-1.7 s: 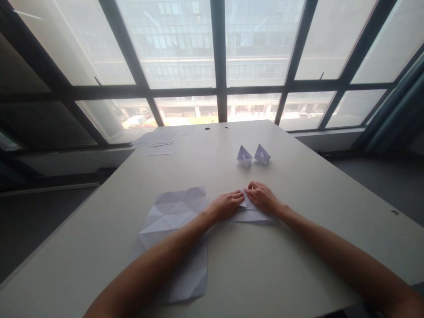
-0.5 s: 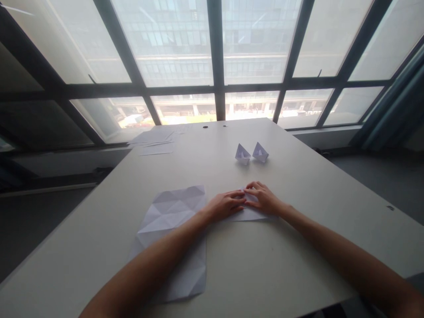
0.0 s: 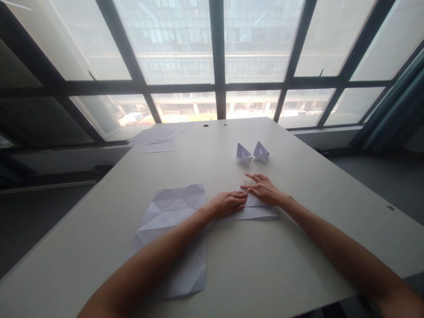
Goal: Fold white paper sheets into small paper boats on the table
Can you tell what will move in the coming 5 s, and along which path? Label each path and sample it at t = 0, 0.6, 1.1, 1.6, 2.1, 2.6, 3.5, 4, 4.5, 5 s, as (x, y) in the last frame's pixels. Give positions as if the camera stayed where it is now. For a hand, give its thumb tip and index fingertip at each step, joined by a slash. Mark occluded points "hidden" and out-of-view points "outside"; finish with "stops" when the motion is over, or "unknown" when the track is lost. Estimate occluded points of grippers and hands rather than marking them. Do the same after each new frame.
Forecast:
white paper sheet folded into a triangular hat shape: (248, 205) (248, 205) (247, 204) (247, 204) (238, 205) stops
left hand: (244, 206)/(252, 202) (241, 199)/(248, 197) (240, 210)/(245, 192) (238, 196)/(234, 196) (244, 204)/(241, 190) (242, 203)/(239, 188) (243, 203)/(246, 192) (243, 204)/(249, 194) (243, 204)/(233, 183) (241, 204)/(232, 184)
right hand: (248, 190)/(242, 187) (247, 193)/(240, 187) (247, 193)/(240, 186) (247, 193)/(242, 186) (246, 194)/(249, 189) (248, 199)/(249, 184) (254, 186)/(253, 177) (254, 186)/(252, 176) (251, 188)/(250, 177) (241, 202)/(241, 185)

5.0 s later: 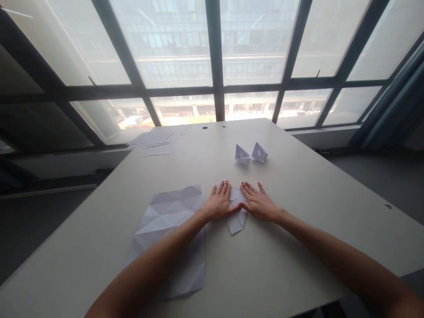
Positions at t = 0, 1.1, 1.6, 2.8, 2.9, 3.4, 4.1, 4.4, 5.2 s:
white paper sheet folded into a triangular hat shape: (236, 204) (235, 198) (237, 195) (239, 192) (239, 192) (238, 191) (238, 190) (239, 190) (242, 192)
left hand: (240, 205)/(231, 185) (231, 195)/(238, 189) (241, 205)/(244, 191) (238, 201)/(242, 199) (239, 201)/(241, 200) (239, 203)/(240, 198) (238, 202)/(238, 197) (238, 201)/(241, 197) (240, 204)/(245, 199)
right hand: (240, 203)/(240, 187) (242, 202)/(246, 199) (244, 200)/(240, 190) (247, 196)/(249, 192) (247, 197)/(248, 192) (245, 199)/(242, 198) (245, 204)/(245, 209) (246, 201)/(247, 206) (254, 188)/(249, 182)

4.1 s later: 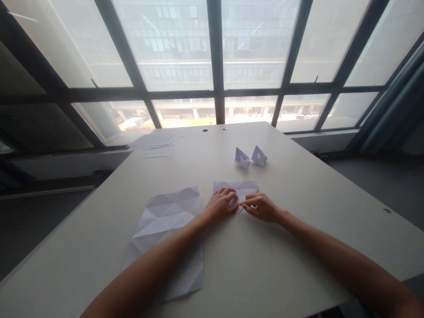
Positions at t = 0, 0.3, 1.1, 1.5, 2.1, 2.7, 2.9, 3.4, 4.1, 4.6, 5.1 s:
left hand: (238, 205)/(237, 200) (237, 205)/(241, 200) (239, 207)/(244, 202) (239, 206)/(241, 204) (239, 206)/(241, 194) (242, 207)/(241, 189) (243, 207)/(239, 189) (244, 208)/(240, 189) (241, 203)/(240, 189) (236, 199)/(237, 198) (231, 196)/(233, 188)
right hand: (245, 207)/(244, 212) (245, 204)/(246, 209) (253, 191)/(248, 185) (253, 197)/(248, 198) (246, 196)/(244, 194) (237, 208)/(236, 190) unknown

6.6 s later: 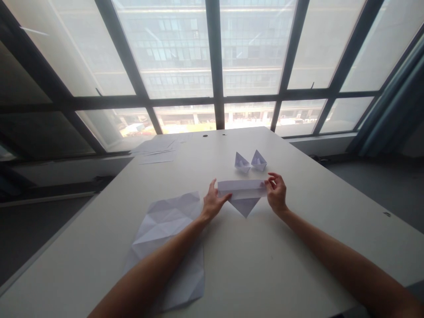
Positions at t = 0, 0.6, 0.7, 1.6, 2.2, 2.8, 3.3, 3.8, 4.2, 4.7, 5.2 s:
white paper sheet folded into a triangular hat shape: (244, 194) (240, 186) (241, 187) (244, 194) (242, 193) (241, 192) (243, 192) (242, 192) (242, 191) (242, 192) (240, 195)
right hand: (267, 180)/(268, 175) (261, 184)/(262, 184) (261, 185)/(261, 186) (263, 189)/(258, 188) (260, 191)/(257, 189) (243, 206)/(239, 191) (250, 200)/(252, 187) (249, 197)/(247, 183) (248, 203)/(247, 190) (246, 206)/(245, 192) (245, 206)/(244, 192)

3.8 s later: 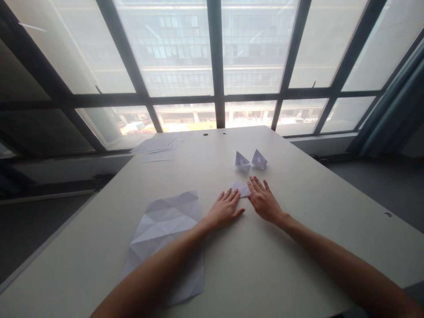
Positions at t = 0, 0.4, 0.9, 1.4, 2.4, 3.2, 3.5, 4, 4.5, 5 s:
left hand: (244, 210)/(241, 193) (244, 209)/(237, 191) (241, 202)/(239, 186) (244, 209)/(242, 194) (239, 205)/(239, 193) (230, 200)/(238, 192) (230, 199)/(236, 196) (234, 195)/(239, 185) (240, 199)/(246, 190) (238, 197)/(243, 189)
right hand: (248, 196)/(247, 183) (247, 203)/(246, 189) (246, 205)/(244, 191) (244, 205)/(243, 191) (245, 202)/(245, 190) (249, 194)/(249, 188) (249, 196)/(248, 190) (243, 195)/(244, 190) (242, 198)/(244, 203) (244, 197)/(245, 202)

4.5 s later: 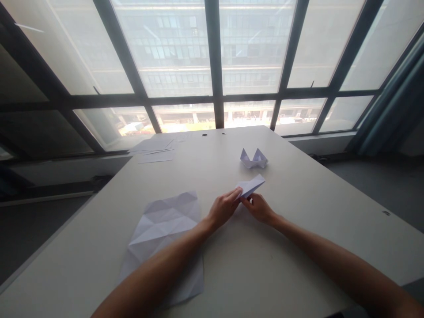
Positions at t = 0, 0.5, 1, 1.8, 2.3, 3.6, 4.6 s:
white paper sheet folded into a triangular hat shape: (246, 188) (244, 190) (244, 190) (244, 213) (242, 197) (240, 200) (239, 200)
left hand: (240, 200)/(245, 190) (237, 197)/(243, 189) (242, 201)/(246, 190) (236, 192)/(242, 190) (234, 191)/(231, 188) (233, 191)/(235, 187) (234, 191)/(235, 187)
right hand: (241, 198)/(243, 203) (243, 197)/(244, 202) (253, 186)/(247, 192) (243, 202)/(239, 205) (250, 189)/(241, 196) (250, 195)/(240, 199) (245, 198)/(243, 201)

